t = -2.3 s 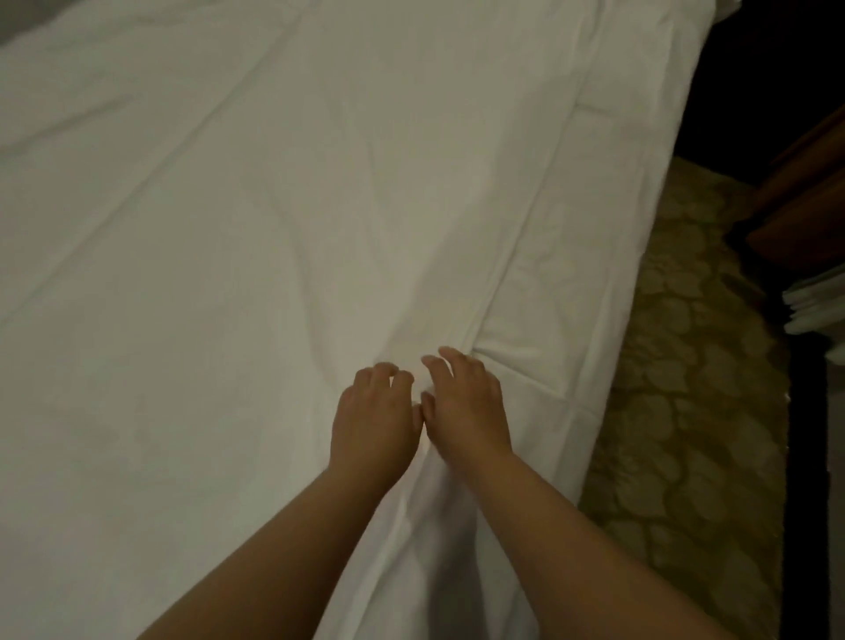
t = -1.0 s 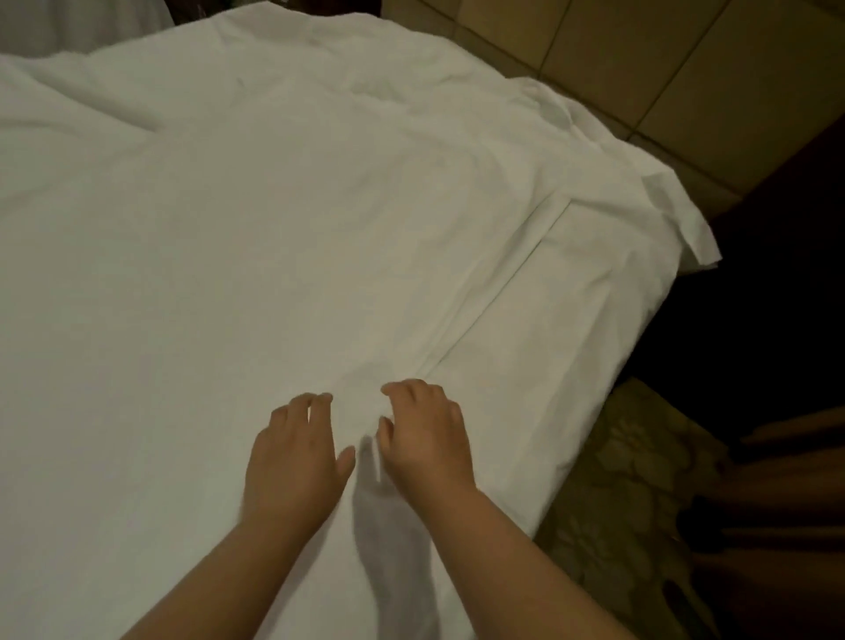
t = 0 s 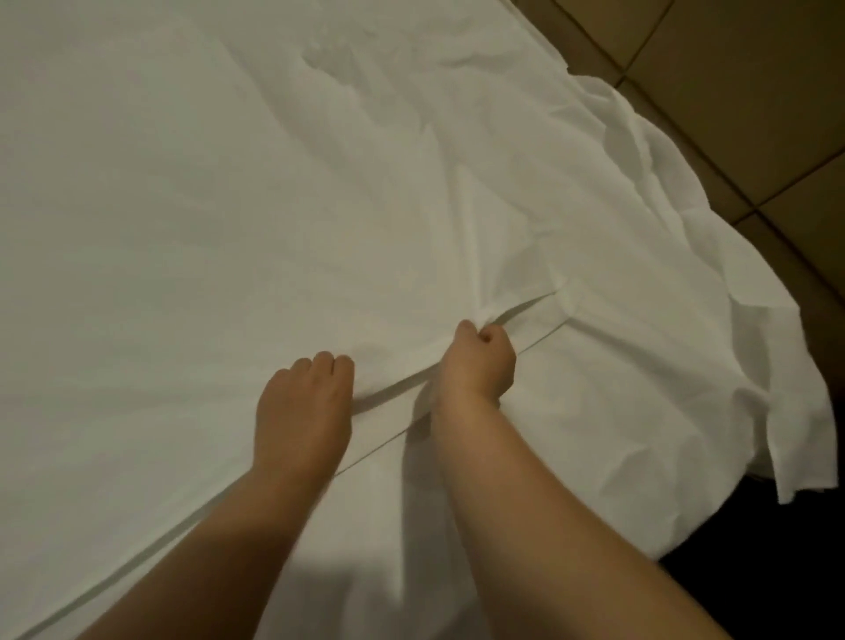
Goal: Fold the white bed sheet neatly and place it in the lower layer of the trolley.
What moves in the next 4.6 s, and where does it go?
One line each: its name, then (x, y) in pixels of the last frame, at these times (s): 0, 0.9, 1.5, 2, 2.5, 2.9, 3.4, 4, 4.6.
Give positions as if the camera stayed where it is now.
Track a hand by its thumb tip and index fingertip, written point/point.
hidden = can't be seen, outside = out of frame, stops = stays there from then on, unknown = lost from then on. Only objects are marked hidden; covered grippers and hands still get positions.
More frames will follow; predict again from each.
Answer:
white bed sheet: (198, 264) (313, 206) (297, 222) (151, 290) outside outside outside outside outside
left hand: (302, 420)/(326, 401) (427, 357)/(442, 355) (493, 302)/(502, 302) (424, 386)/(406, 309) (364, 470)/(361, 456) (183, 495)/(171, 455) (224, 531)/(212, 470) (246, 508)/(220, 490) outside
right hand: (471, 330)/(466, 346) (564, 301)/(568, 306) (559, 263)/(555, 270) (550, 267)/(551, 276) (321, 426)/(312, 392) (384, 389)/(380, 387) (418, 428)/(401, 431) (279, 470)/(252, 426) outside

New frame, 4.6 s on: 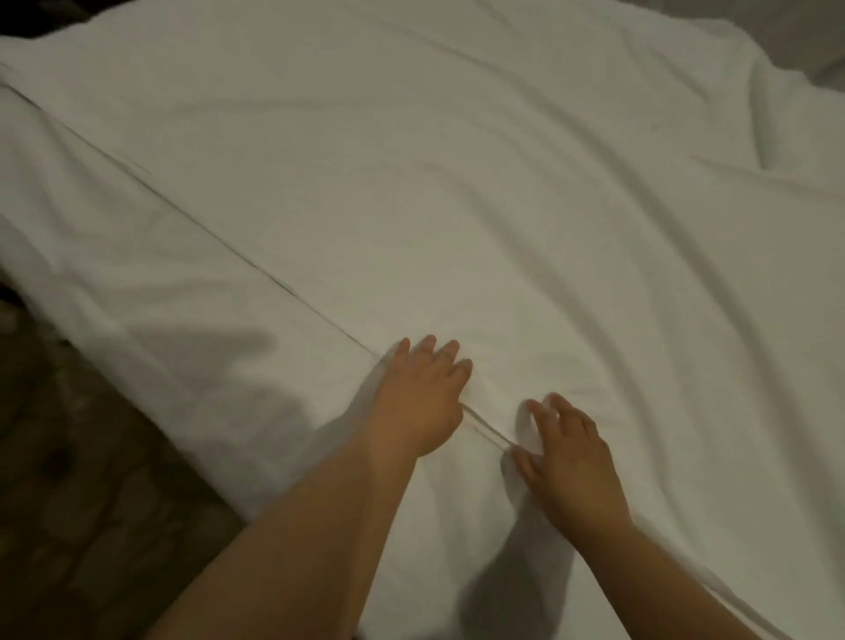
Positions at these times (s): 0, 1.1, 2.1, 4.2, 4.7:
white bed sheet: (488, 251) (203, 80) (170, 38) (218, 33) outside
left hand: (459, 389)/(473, 344) (96, 145)/(125, 161) (22, 57)/(35, 77) outside unknown
right hand: (510, 443)/(527, 398) (158, 173)/(167, 162) (16, 98)/(15, 75) (6, 80)/outside unknown

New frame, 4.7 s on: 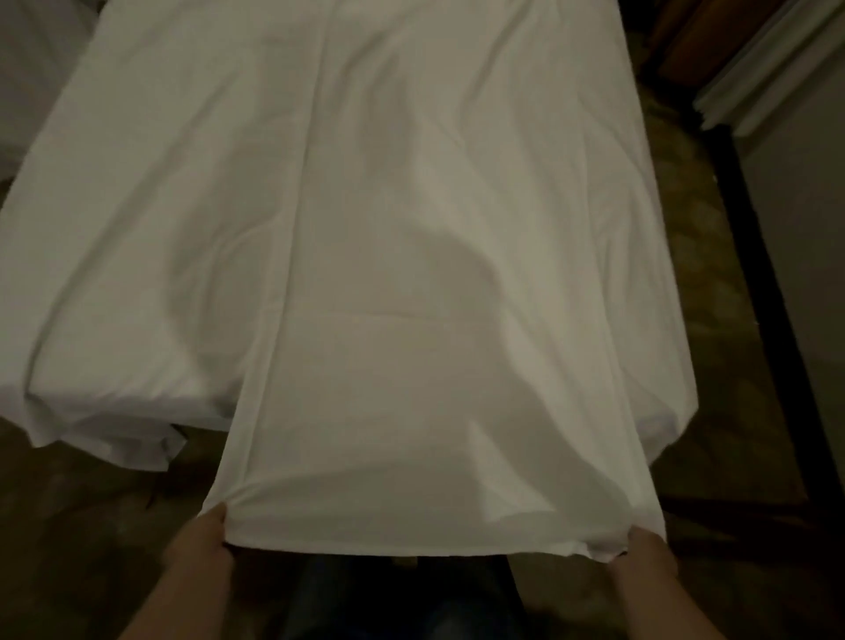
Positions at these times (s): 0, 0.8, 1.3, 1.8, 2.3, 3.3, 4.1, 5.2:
white bed sheet: (446, 196) (457, 132) (455, 90) (445, 153) (438, 165) (436, 187) (426, 182) (440, 172)

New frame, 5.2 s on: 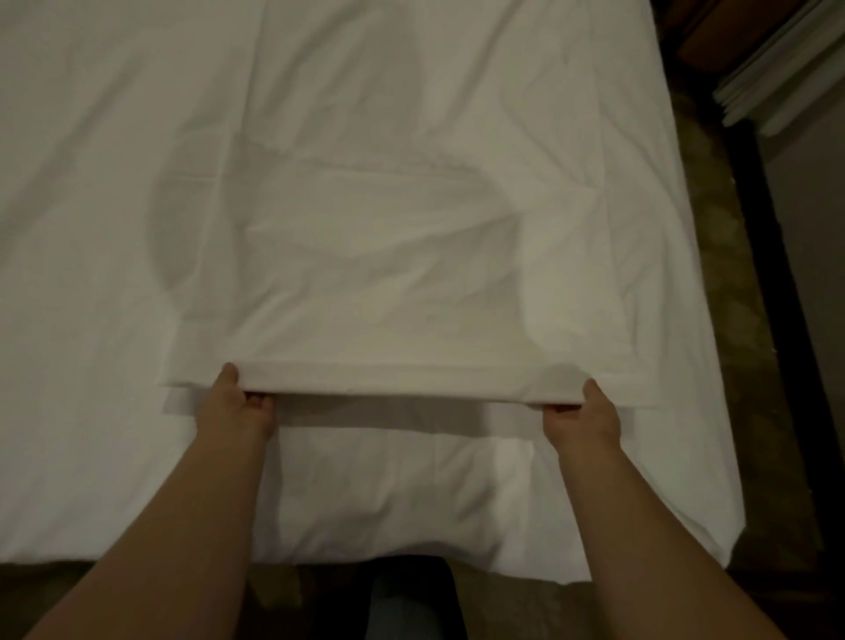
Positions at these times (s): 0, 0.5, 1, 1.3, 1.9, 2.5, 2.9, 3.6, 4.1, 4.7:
white bed sheet: (416, 218) (424, 191) (440, 142) (457, 55) (432, 149) (424, 157) (422, 160) (438, 159) (429, 167) (412, 173)

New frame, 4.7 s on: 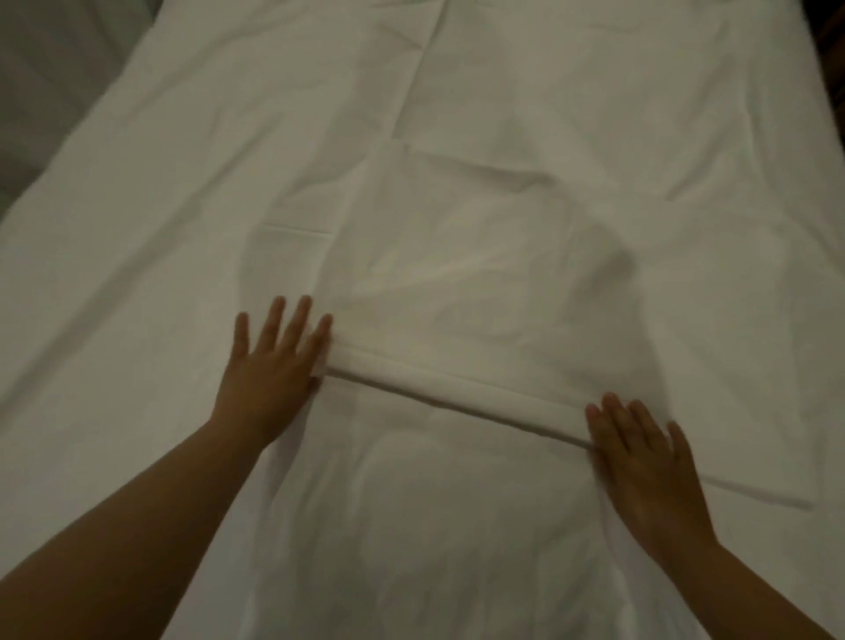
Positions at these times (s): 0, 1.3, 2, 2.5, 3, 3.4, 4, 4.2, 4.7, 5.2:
white bed sheet: (541, 251) (507, 352) (557, 410) (539, 378) (539, 376) (567, 420) (566, 470) (547, 486) (526, 461) (560, 481)
left hand: (309, 384)/(317, 322) (293, 563)/(340, 506) outside (506, 408)/(503, 353) (360, 338)/(336, 297) (332, 484)/(315, 416) (268, 594)/(248, 593) outside outside outside
right hand: (598, 434)/(596, 402) (642, 601)/(634, 534) outside (588, 435)/(581, 376) (678, 443)/(709, 412) (573, 559)/(578, 504) outside/(334, 597) outside outside outside

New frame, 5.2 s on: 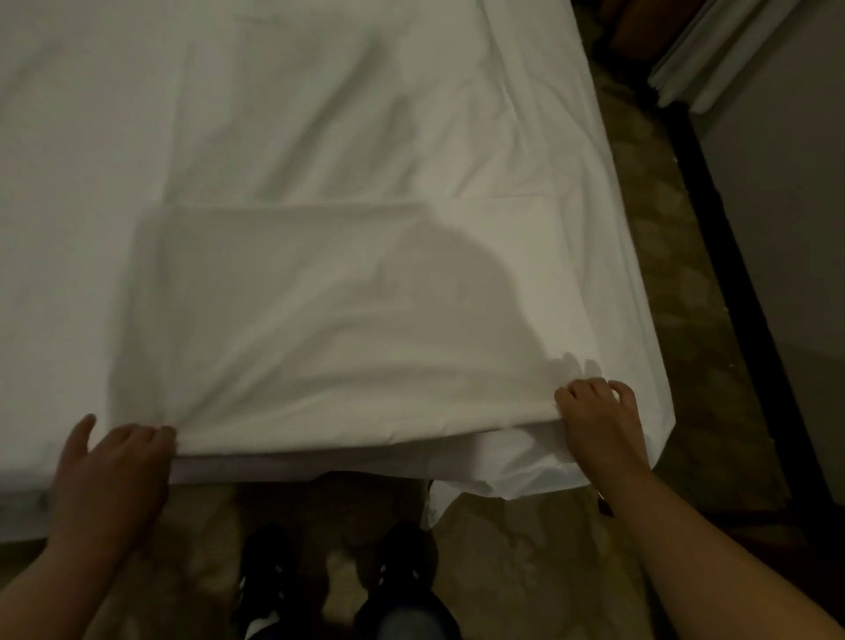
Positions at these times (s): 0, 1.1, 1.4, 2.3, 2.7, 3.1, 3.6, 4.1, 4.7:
white bed sheet: (363, 264) (326, 41) (324, 72) (338, 123) (331, 128) (336, 137) (348, 130) (347, 121) (347, 110)
left hand: (119, 516)/(147, 477) outside/(109, 4) outside/(120, 4) (201, 128)/(159, 81) (161, 89)/(158, 96) unknown
right hand: (582, 436)/(570, 418) outside/(562, 7) (525, 1)/outside (433, 119)/(439, 93) (460, 70)/(463, 69) (468, 47)/(485, 55) (451, 179)/(463, 166) (387, 249)/(389, 219) (372, 237)/(372, 209)

